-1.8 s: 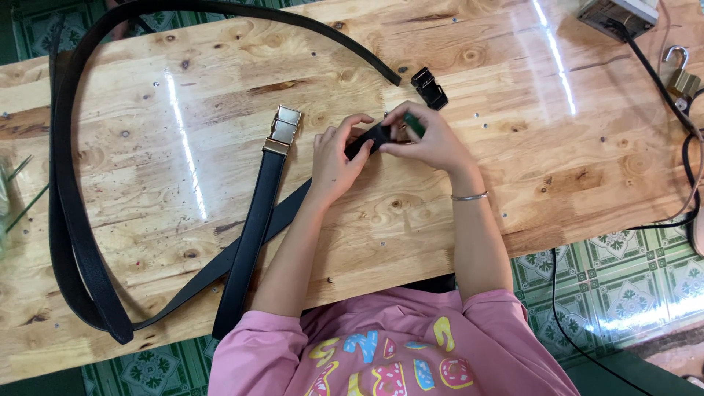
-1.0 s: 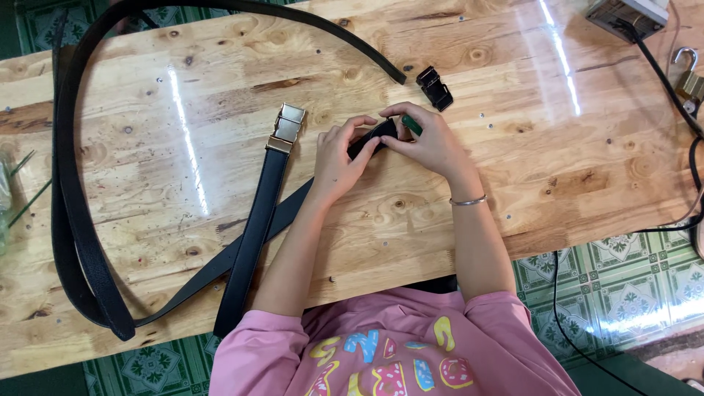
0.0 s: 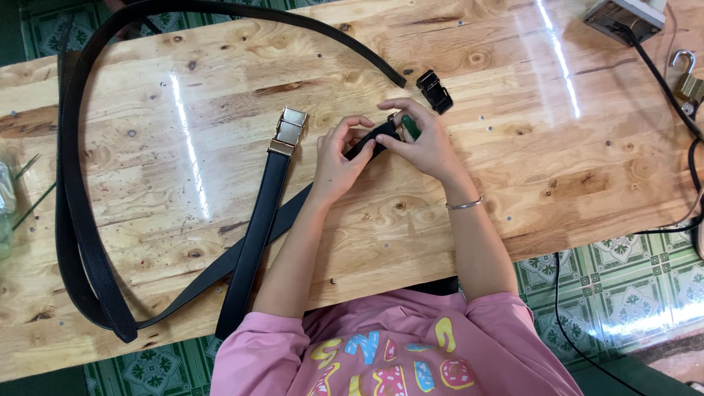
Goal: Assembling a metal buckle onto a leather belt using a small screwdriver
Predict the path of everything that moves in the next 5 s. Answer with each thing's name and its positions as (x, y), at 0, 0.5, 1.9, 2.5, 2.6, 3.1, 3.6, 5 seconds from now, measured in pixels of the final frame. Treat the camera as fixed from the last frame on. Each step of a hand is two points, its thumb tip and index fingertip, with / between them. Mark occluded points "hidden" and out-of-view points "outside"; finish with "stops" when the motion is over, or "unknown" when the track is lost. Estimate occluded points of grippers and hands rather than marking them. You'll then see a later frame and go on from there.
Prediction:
black leather belt with pin buckle: (374, 136) (382, 151) (394, 185) (392, 186) (392, 186) (393, 186) (357, 125) (357, 129)
small green-handled screwdriver: (410, 126) (424, 121) (402, 121) (393, 116) (393, 116) (405, 116) (430, 130) (397, 139)
left hand: (374, 143)/(373, 125) (387, 153)/(377, 138) (397, 189)/(406, 187) (396, 191)/(404, 189) (395, 191)/(405, 189) (395, 188)/(407, 187) (353, 136)/(358, 122) (357, 135)/(362, 117)
right hand: (378, 137)/(378, 101) (399, 128)/(393, 106) (380, 123)/(375, 116) (377, 109)/(372, 99) (378, 108)/(373, 103) (383, 113)/(385, 107) (393, 111)/(403, 106) (366, 133)/(365, 127)

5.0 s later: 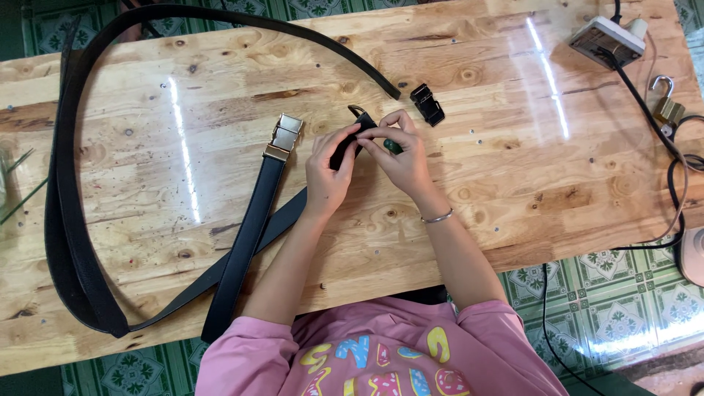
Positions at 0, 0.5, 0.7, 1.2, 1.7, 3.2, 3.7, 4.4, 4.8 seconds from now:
small green-handled screwdriver: (392, 146) (393, 144) (394, 143) (393, 141) (382, 149) (367, 178) (364, 186) (382, 174) (400, 147)
right hand: (362, 139)/(361, 134) (362, 137)/(361, 134) (361, 139)/(362, 136) (363, 138)/(364, 135) (360, 140)/(361, 135) (348, 206)/(349, 180) (350, 202)/(354, 194) (365, 196)/(369, 187) (375, 157)/(374, 153)

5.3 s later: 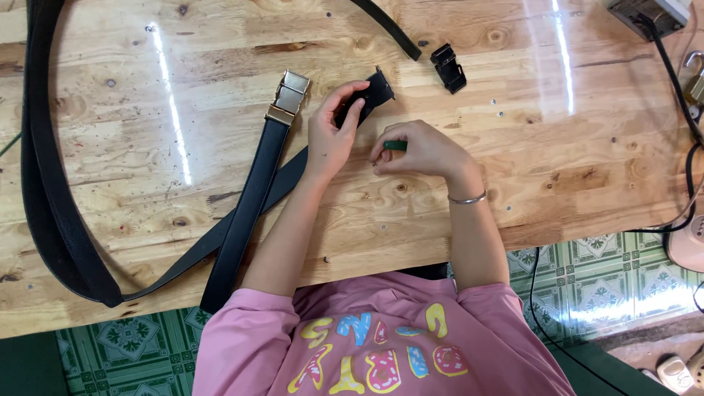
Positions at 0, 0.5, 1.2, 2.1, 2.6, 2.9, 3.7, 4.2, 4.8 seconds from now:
small green-handled screwdriver: (395, 145) (393, 144) (412, 110) (399, 120) (402, 123) (401, 123) (397, 120) (392, 126) (400, 122)
tiny metal screw: (373, 164) (373, 160) (375, 105) (371, 105) (370, 105) hidden hidden hidden hidden
left hand: (361, 98)/(368, 84) (360, 98)/(369, 84) (377, 106)/(382, 85) (374, 107)/(376, 80) (369, 104)/(375, 80) (371, 106)/(376, 82) (372, 107)/(379, 83) (364, 104)/(376, 82) (367, 104)/(379, 82)
right hand: (376, 178)/(375, 160) (374, 163)/(375, 154) (372, 113)/(380, 89) (376, 108)/(382, 85) (377, 105)/(376, 104) (375, 106)/(375, 104) (377, 103)/(371, 101) (373, 106)/(373, 101) (380, 104)/(371, 98)

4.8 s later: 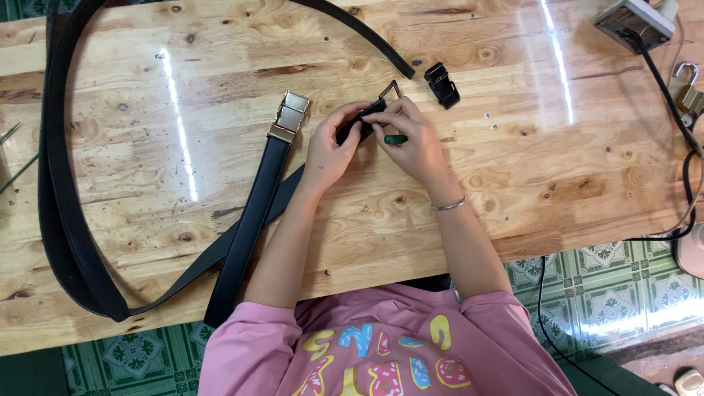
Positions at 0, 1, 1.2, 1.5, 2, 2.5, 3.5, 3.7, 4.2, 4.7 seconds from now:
small green-handled screwdriver: (395, 139) (395, 134) (395, 137) (397, 139) (387, 144) (385, 143) (390, 137) (428, 138) (406, 138) (401, 142)
right hand: (376, 122)/(367, 117) (366, 126)/(374, 116) (371, 125)/(369, 120) (368, 128)/(375, 113) (362, 130)/(379, 122) (362, 131)/(377, 120) (372, 123)/(376, 118) (424, 117)/(401, 112) (423, 122)/(402, 133) (410, 131)/(397, 140)

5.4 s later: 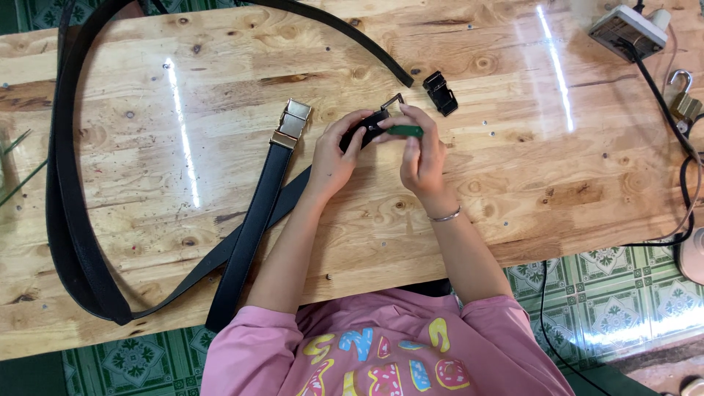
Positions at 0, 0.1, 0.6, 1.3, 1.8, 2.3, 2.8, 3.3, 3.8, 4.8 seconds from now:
small green-handled screwdriver: (400, 131) (399, 132) (400, 136) (400, 141) (401, 128) (390, 133) (387, 131) (384, 133) (383, 140) (382, 142)
right hand: (415, 138)/(405, 108) (410, 137)/(402, 112) (380, 142)/(377, 139) (394, 141)/(402, 124) (417, 128)/(420, 120) (397, 133)/(399, 130) (396, 135)/(397, 125) (391, 135)/(392, 126) (384, 144)/(378, 125) (375, 144)/(375, 129)

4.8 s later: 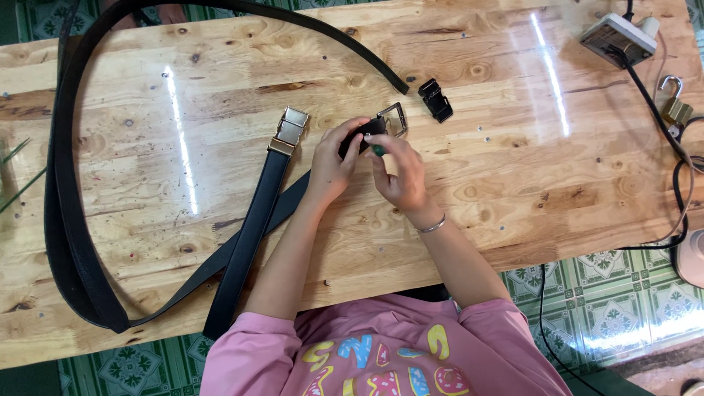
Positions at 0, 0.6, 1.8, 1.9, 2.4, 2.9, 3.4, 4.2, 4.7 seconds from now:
small green-handled screwdriver: (377, 148) (367, 152) hidden hidden (371, 145) (369, 149) (369, 162) (479, 102) (448, 108)
left hand: (359, 134)/(367, 117) (361, 136)/(369, 117) (360, 135)/(368, 118) (360, 135)/(368, 119) (361, 135)/(369, 118) (360, 136)/(368, 119) (359, 134)/(366, 117) (371, 143)/(374, 119) (381, 92)/(397, 68)
right hand: (370, 151)/(371, 136) (362, 154)/(371, 139) (375, 151)/(370, 144) (375, 150)/(369, 145) (375, 153)/(368, 148) (372, 154)/(363, 153) (361, 160)/(368, 160) (477, 102)/(474, 94) (428, 111)/(445, 98)

